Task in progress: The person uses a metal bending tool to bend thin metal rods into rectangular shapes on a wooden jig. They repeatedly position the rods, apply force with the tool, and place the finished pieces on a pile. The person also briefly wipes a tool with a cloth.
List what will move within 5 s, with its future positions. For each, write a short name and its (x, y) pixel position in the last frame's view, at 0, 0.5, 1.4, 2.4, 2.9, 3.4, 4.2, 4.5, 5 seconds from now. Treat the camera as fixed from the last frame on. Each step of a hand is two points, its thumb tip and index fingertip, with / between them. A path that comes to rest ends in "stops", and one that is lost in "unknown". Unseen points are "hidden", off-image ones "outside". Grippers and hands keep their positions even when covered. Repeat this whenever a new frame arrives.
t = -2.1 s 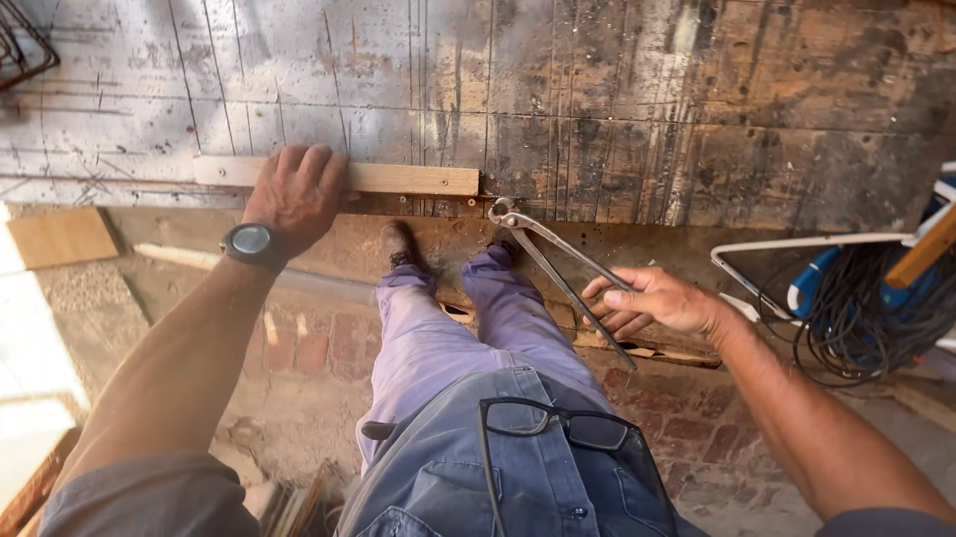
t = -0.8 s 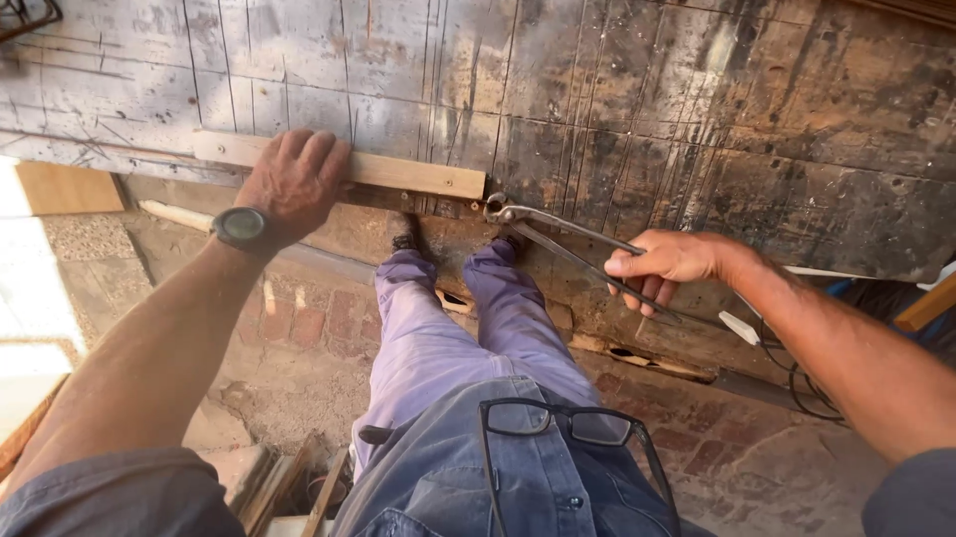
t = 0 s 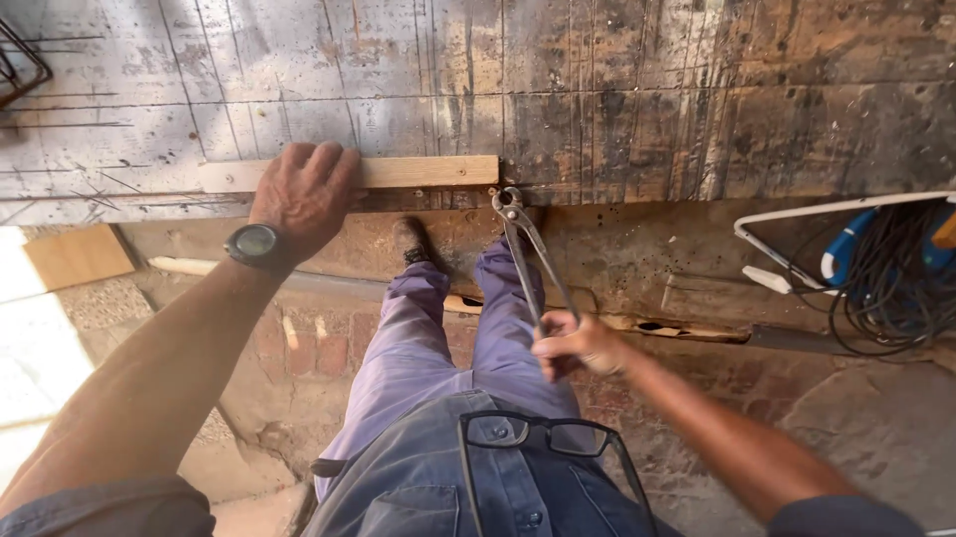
long-handled metal pincers: (533, 265) (488, 270) (478, 281) (440, 264) (483, 291) (528, 230) (587, 156) (594, 147) (587, 130)
thin ribbed metal rod: (194, 192) (181, 205) (184, 208) (179, 208) (182, 207) (259, 204) (378, 200) (493, 201) (504, 190)
left hand: (360, 193)/(348, 165) (360, 192)/(347, 161) (359, 194)/(346, 166) (359, 197)/(345, 167) (352, 199)/(355, 179) (176, 38)/(239, 52) (320, 239)/(335, 225) (306, 211)/(325, 214) (335, 206)/(351, 224)
right hand: (530, 351)/(533, 341) (453, 337)/(456, 333) (434, 342)/(434, 342) (372, 311)/(376, 310) (455, 345)/(439, 349) (483, 313)/(488, 304) (570, 253)/(579, 246) (597, 206)/(604, 198) (602, 198)/(617, 186)

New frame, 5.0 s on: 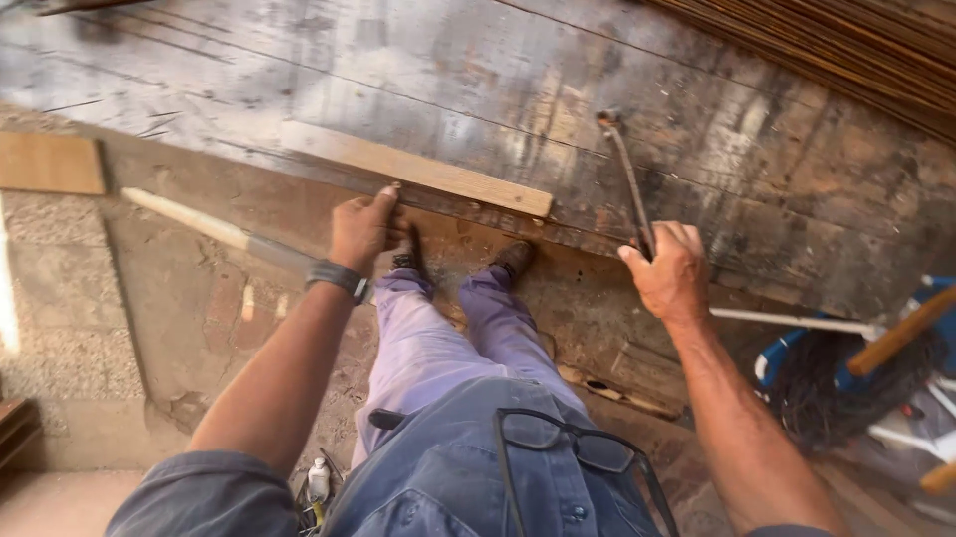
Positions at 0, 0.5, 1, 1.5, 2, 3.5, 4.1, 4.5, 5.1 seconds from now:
long-handled metal pincers: (632, 194) (620, 281) (610, 279) (610, 279) (612, 273) (507, 301) (485, 293) (525, 324) (575, 302)
thin ribbed metal rod: (550, 222) (551, 224) (545, 220) (545, 223) (545, 223) (541, 234) stops
right hand: (629, 253)/(644, 246) (646, 314)/(627, 317) (650, 315)/(622, 305) (637, 303)/(628, 334) (651, 298)/(642, 312) (453, 349)/(454, 354) (428, 324)/(427, 325) (496, 362)/(483, 345) (517, 355)/(525, 348)

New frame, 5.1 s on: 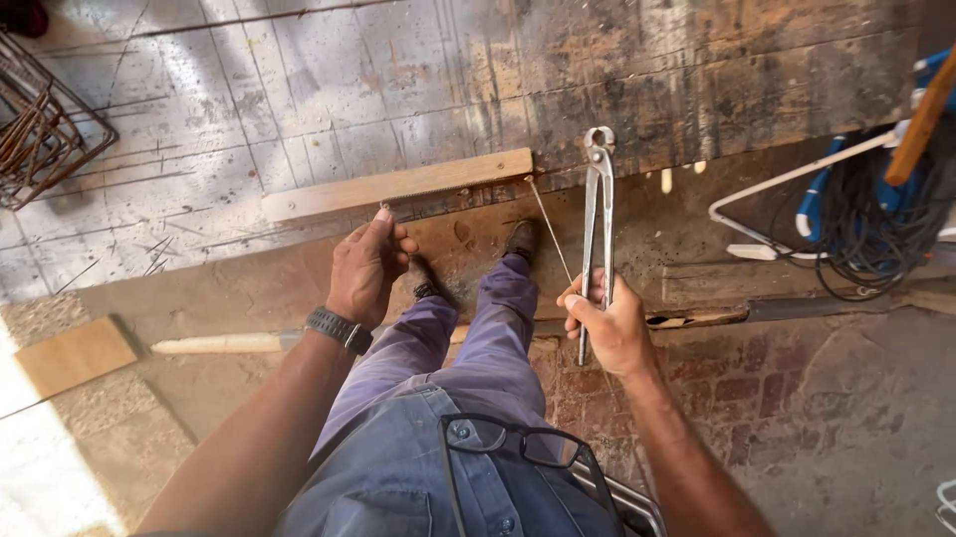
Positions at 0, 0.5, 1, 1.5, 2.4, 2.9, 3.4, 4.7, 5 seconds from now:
long-handled metal pincers: (597, 227) (624, 210) (565, 111) (576, 93) (617, 208) (621, 200) (609, 221) (521, 265) (513, 265)
thin ribbed metal rod: (533, 185) (494, 206) (491, 191) (500, 184) (499, 192) (498, 195) (497, 198) (504, 216) (503, 214)
left hand: (389, 210)/(401, 229) (451, 277)/(458, 263) (453, 214)/(465, 219) (462, 206)/(478, 223) stops
right hand: (570, 301)/(574, 292) (623, 272)/(626, 264) (582, 186)/(588, 172) (586, 162)/(590, 146) (674, 223)/(651, 233) (666, 200)/(669, 236) (662, 271)/(663, 275) (487, 331)/(488, 337) (473, 328)/(474, 331)

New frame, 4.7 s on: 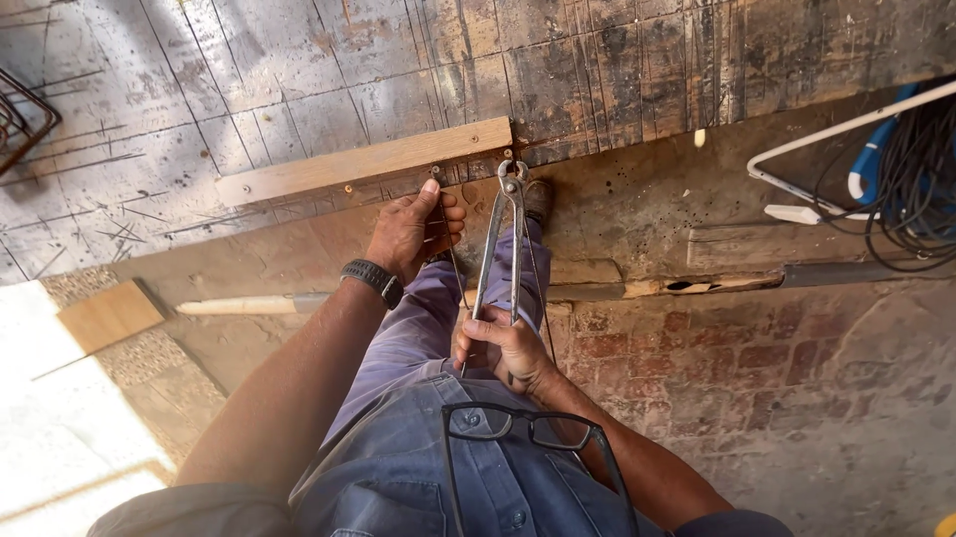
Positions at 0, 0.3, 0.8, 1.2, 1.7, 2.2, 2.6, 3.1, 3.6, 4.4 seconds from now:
long-handled metal pincers: (499, 249) (490, 248) (475, 248) (494, 265) (535, 259) (559, 247) (556, 255) (622, 140) (572, 162) (506, 57)
thin ribbed metal rod: (481, 194) (479, 192) (475, 191) (475, 190) (481, 198) (483, 196) (481, 198) (521, 192) (492, 245) (435, 214)
left hand: (438, 179)/(455, 199) (438, 180)/(456, 200) (435, 181)/(454, 201) (433, 182)/(452, 203) (432, 182)/(454, 204) (434, 180)/(454, 200) (440, 187)/(455, 201) (441, 169)/(453, 175) (378, 192)/(382, 161) (340, 210)/(371, 244)
right hand: (459, 321)/(462, 327) (446, 318)/(448, 319) (425, 310)/(426, 312) (474, 327)/(456, 311) (513, 310)/(521, 310) (541, 301)/(545, 301) (531, 326)/(535, 320) (585, 249)/(586, 233) (618, 259)/(617, 244) (539, 151)/(542, 139)

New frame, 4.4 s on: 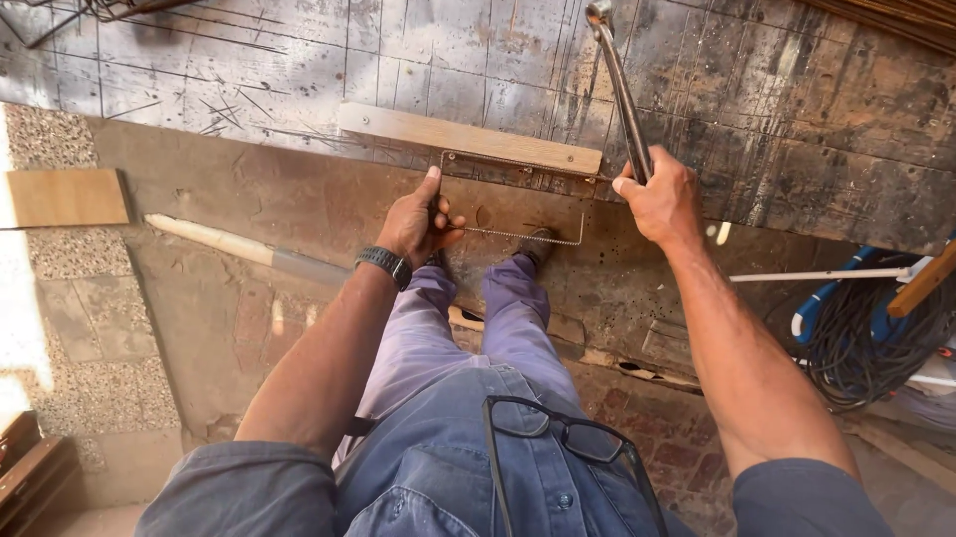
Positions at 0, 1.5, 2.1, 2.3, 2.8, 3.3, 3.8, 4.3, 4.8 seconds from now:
long-handled metal pincers: (626, 104) (658, 234) (647, 232) (639, 240) (602, 261) (565, 258) (549, 254) (538, 248) (536, 246)
right hand: (620, 186)/(626, 177) (711, 251)/(676, 260) (693, 282)/(694, 288) (680, 302)/(677, 301) (601, 332)/(600, 329) (527, 316)/(528, 320) (501, 297)/(501, 300) (485, 287)/(486, 290) (483, 283)/(483, 286)

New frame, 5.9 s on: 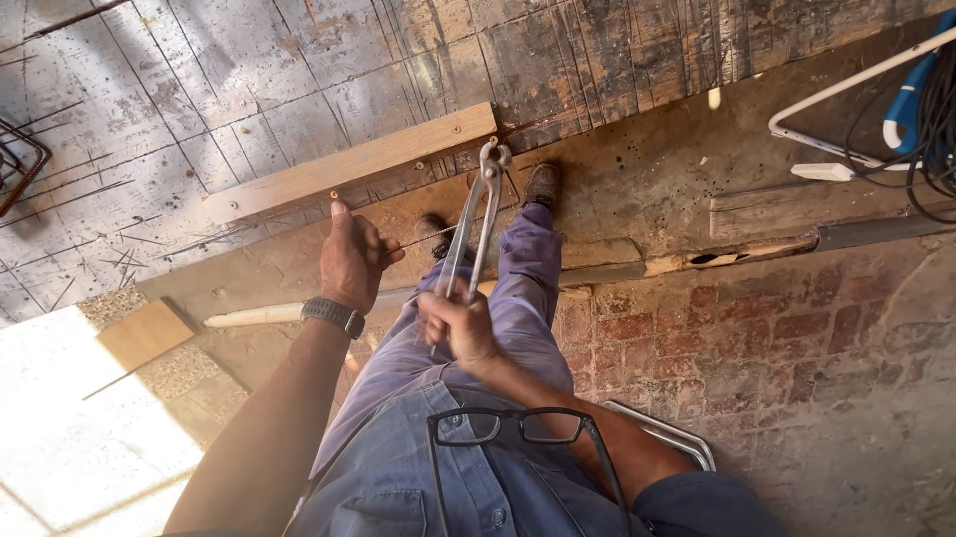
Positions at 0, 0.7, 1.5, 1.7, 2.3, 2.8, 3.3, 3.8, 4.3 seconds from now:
long-handled metal pincers: (471, 234) (512, 246) (489, 239) (486, 239) (473, 234) (552, 256) (552, 129) (528, 109) (490, 48)
thin ribbed metal rod: (420, 203) (428, 203) (422, 200) (423, 199) (422, 199) (432, 203) (428, 207) (457, 233) (482, 230)
left hand: (333, 203)/(374, 242) (333, 204)/(376, 234) (336, 202)/(378, 232) (336, 203)/(379, 233) (333, 204)/(377, 234) (334, 202)/(370, 230) (330, 197)/(350, 218) (393, 310)/(403, 280) (435, 186)/(462, 207)
right hand: (416, 297)/(428, 304) (517, 302)/(495, 288) (466, 294)/(453, 311) (459, 295)/(447, 310) (442, 291)/(430, 305) (537, 322)/(526, 308) (525, 219)/(533, 219) (577, 235)/(567, 222) (545, 139)/(546, 121)

